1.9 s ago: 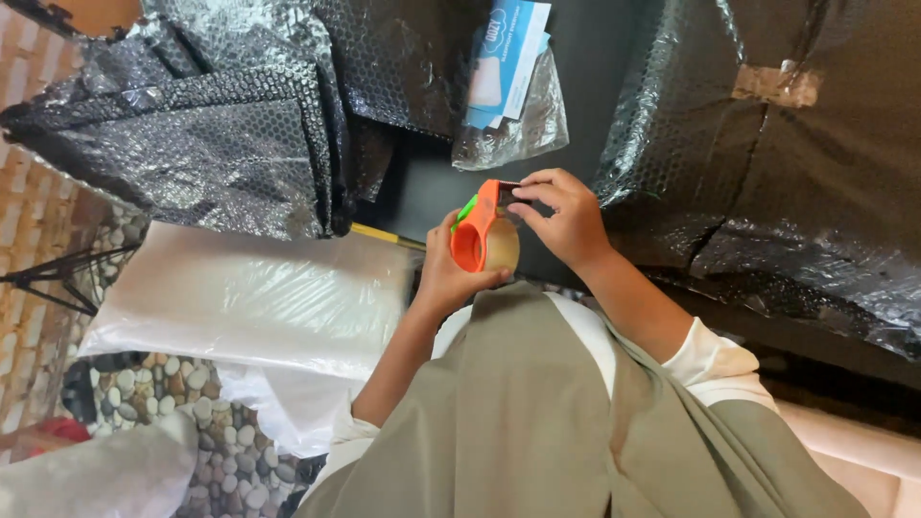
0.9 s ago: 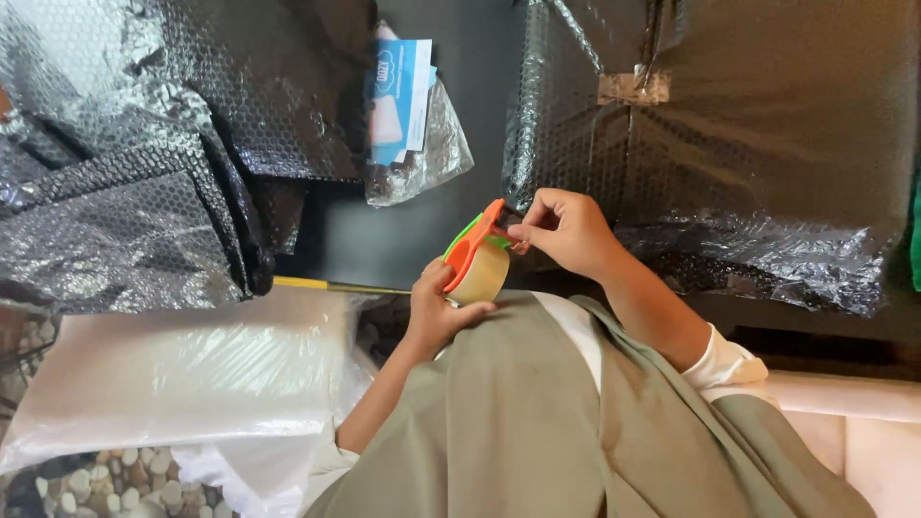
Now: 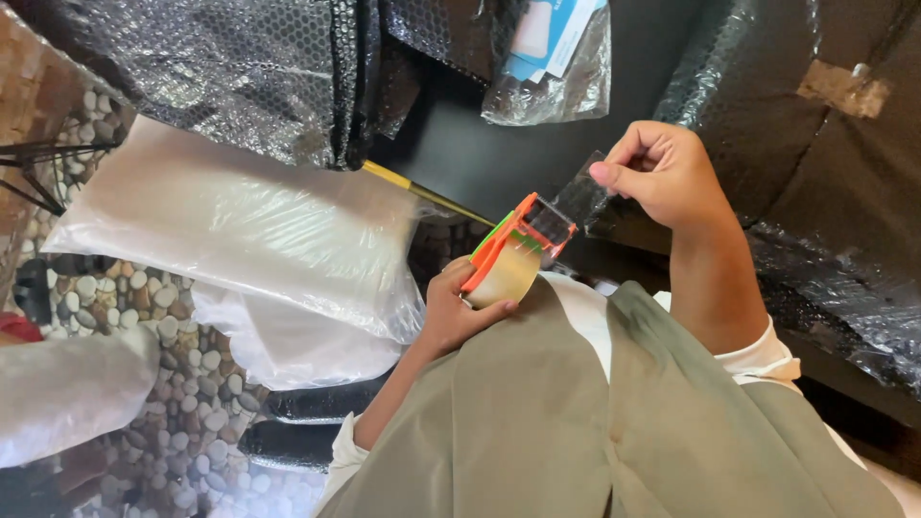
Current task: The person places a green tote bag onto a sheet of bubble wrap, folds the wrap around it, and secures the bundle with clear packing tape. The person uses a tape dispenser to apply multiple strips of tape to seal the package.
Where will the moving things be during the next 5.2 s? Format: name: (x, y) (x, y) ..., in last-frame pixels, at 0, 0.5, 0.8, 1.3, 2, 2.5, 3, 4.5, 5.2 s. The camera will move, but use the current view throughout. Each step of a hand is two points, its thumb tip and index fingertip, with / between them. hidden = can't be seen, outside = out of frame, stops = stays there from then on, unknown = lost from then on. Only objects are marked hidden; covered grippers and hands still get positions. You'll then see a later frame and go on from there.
orange tape dispenser with tape roll: (512, 255) (453, 270) (411, 281) (316, 288) (364, 264) (410, 258) (420, 262) (358, 275) (350, 283)
clear tape strip: hidden hidden (464, 251) (392, 174) stops
clear tape strip: hidden hidden hidden hidden hidden hidden hidden (441, 239) (416, 201)
left hand: (525, 303)/(483, 297) (451, 324)/(432, 305) (419, 333)/(398, 314) (337, 328)/(324, 308) (371, 304)/(365, 302) (429, 294)/(399, 307) (433, 294)/(411, 298) (354, 330)/(363, 313) (343, 324)/(343, 295)
right hand: (595, 169)/(613, 172) (509, 185)/(523, 188) (446, 234)/(460, 241) (395, 183)/(405, 176) (376, 204)/(378, 182) (432, 223)/(440, 227) (439, 247)/(447, 247) (448, 230)/(453, 232) (418, 197)/(432, 151)

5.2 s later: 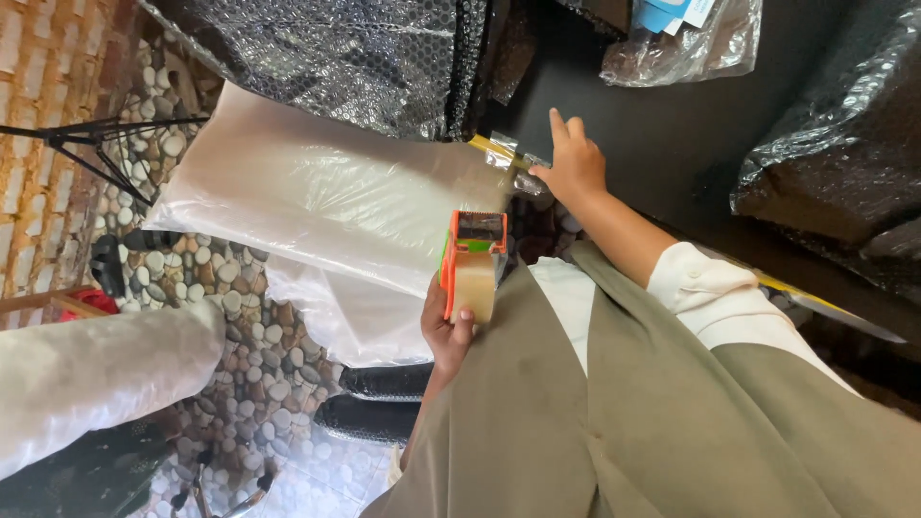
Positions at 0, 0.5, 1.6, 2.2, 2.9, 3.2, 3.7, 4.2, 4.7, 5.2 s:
orange tape dispenser with tape roll: (473, 265) (498, 252) (519, 250) (513, 260) (485, 262) (488, 259) (522, 247) (612, 225) (686, 235) (764, 262)
clear tape strip: hidden hidden hidden (543, 212) (560, 190) stops
left hand: (472, 309)/(462, 277) (496, 291)/(490, 292) (521, 298)/(500, 287) (517, 306)/(499, 276) (493, 309)/(468, 301) (493, 309)/(470, 299) (521, 292)/(511, 266) (614, 274)/(600, 258) (680, 277)/(641, 276) (754, 301)/(711, 300)
right hand: (532, 170)/(552, 118) (522, 218)/(524, 209) (590, 170)/(600, 170) (529, 207)/(532, 208) (567, 180)/(573, 177) (566, 182)/(569, 179) (570, 195)/(577, 164) (676, 200)/(686, 203) (846, 246)/(861, 246) outside

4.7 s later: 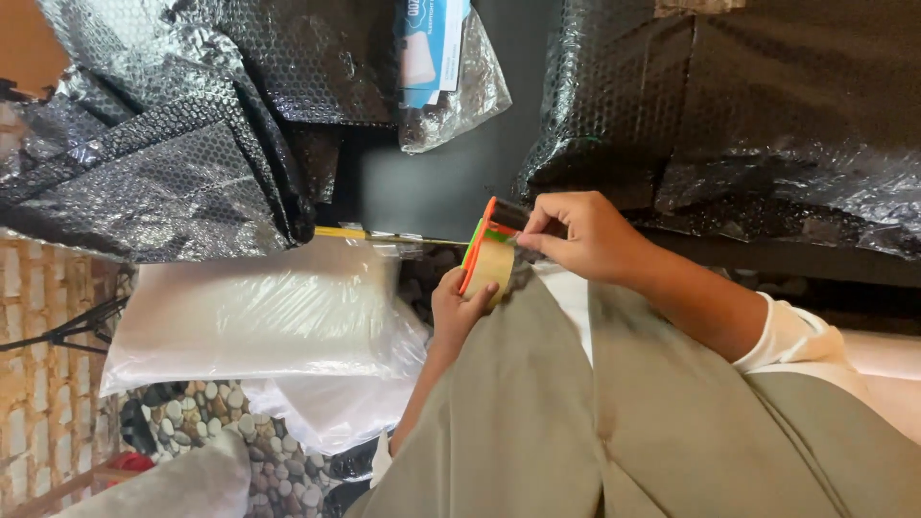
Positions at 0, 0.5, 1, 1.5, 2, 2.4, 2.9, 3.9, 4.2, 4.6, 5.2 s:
orange tape dispenser with tape roll: (491, 252) (510, 264) (476, 284) (394, 307) (346, 304) (400, 286) (458, 262) (445, 260) (455, 257) (472, 243) (484, 236)
left hand: (496, 289)/(472, 298) (506, 300)/(488, 308) (467, 334)/(463, 328) (412, 352)/(391, 361) (351, 342)/(350, 355) (400, 320)/(396, 332) (472, 294)/(456, 304) (460, 303)/(445, 306) (443, 299)/(438, 308) (462, 282)/(451, 296) (490, 279)/(466, 285)
right hand: (520, 240)/(529, 236) (589, 169)/(598, 159) (495, 198)/(506, 193) (455, 246)/(461, 240) (444, 244)/(446, 234) (414, 238)/(413, 212) (481, 224)/(487, 216) (479, 231)/(480, 219) (498, 212)/(490, 194) (508, 222)/(505, 191) (521, 208)/(515, 188)

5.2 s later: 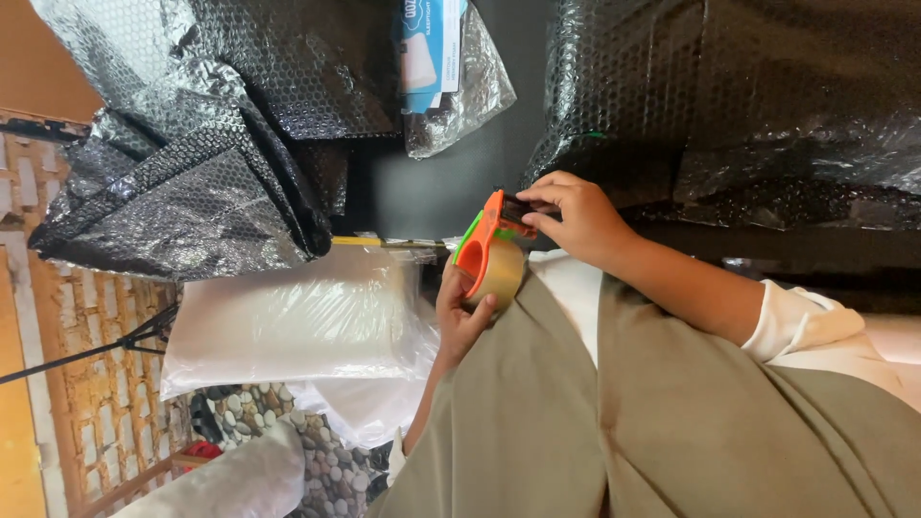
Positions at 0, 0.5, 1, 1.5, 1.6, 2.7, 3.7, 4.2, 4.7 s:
orange tape dispenser with tape roll: (489, 249) (481, 248) (488, 248) (486, 247) (485, 247) (480, 244) (470, 266) (432, 291) (418, 320)
left hand: (496, 293)/(474, 298) (506, 300)/(480, 292) (498, 295)/(472, 300) (509, 298)/(481, 292) (509, 298)/(480, 293) (509, 288)/(482, 291) (475, 302)/(445, 312) (430, 334)/(412, 333) (425, 368)/(401, 359)
right hand: (527, 216)/(520, 196) (531, 212)/(524, 199) (537, 216)/(535, 206) (536, 214)/(536, 210) (535, 213)/(537, 210) (540, 219)/(541, 220) (489, 227)/(513, 222) (459, 195)/(485, 196) (455, 267)/(465, 266)

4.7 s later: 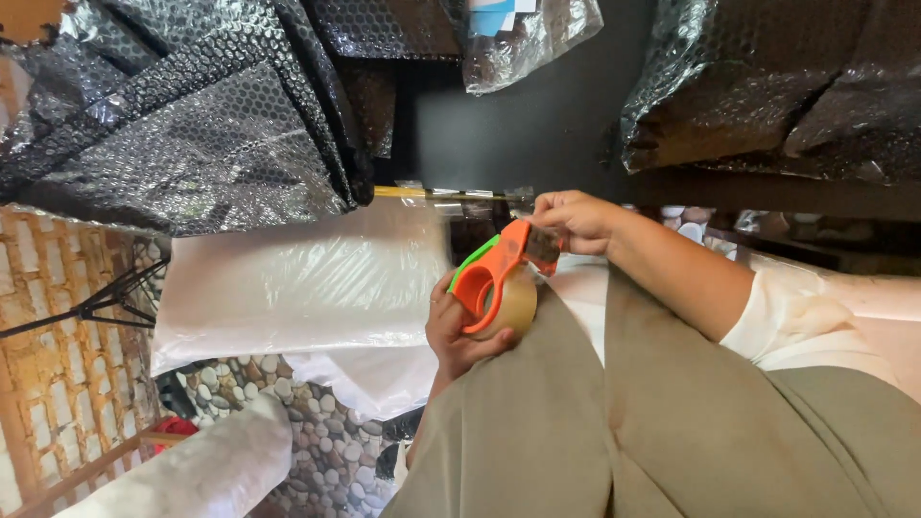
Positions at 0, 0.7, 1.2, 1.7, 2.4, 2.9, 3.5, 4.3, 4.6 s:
orange tape dispenser with tape roll: (498, 281) (434, 281) (543, 255) (601, 239) (600, 235) (554, 261) (523, 273) (519, 276) (515, 267)
clear tape strip: (548, 235) (555, 195) hidden hidden hidden hidden (558, 204) stops
left hand: (512, 335)/(476, 325) (447, 326)/(422, 339) (554, 311)/(531, 318) (623, 287)/(589, 295) (612, 289)/(562, 290) (564, 328)/(515, 313) (535, 324)/(491, 311) (524, 323)/(490, 308) (507, 310)/(485, 302)
right hand: (527, 222)/(538, 221) (559, 198)/(572, 177) (574, 218)/(573, 188) (645, 190)/(653, 188) (713, 168)/(723, 166) (580, 168)/(586, 166) (556, 229)/(557, 224) (560, 230)/(561, 229) (579, 177)/(581, 199)

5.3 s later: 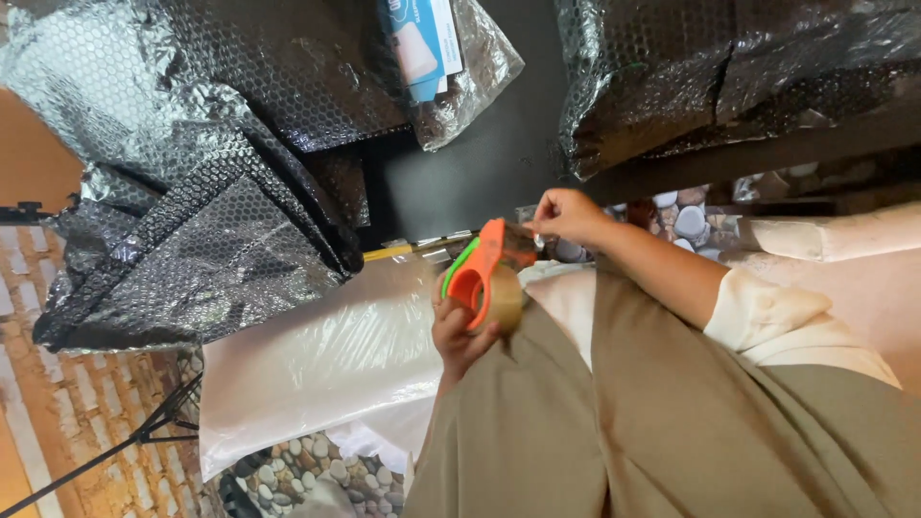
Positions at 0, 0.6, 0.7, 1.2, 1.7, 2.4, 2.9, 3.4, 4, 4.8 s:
orange tape dispenser with tape roll: (484, 276) (423, 158) (427, 158) (431, 165) stops
black bubble-wrapped package: (734, 65) (734, 65) (734, 65) (734, 65) outside outside outside outside outside outside
clear tape strip: (534, 236) (570, 205) (576, 213) (576, 213) (576, 213) (576, 213) (576, 213) (576, 213) (576, 213) hidden
left hand: (501, 321)/(476, 322) (454, 185)/(426, 192) (459, 190)/(431, 191) (588, 157)/(579, 144) (754, 96)/(772, 34) (771, 113)/(756, 48) (827, 36)/outside outside (498, 195)/(494, 186) (409, 260)/(406, 260)
right hand: (532, 228)/(538, 220) (566, 212)/(584, 195) (568, 210)/(598, 185) (761, 102)/(754, 96) (826, 74)/(838, 26) outside outside (870, 17)/outside (827, 42)/outside (830, 31)/outside

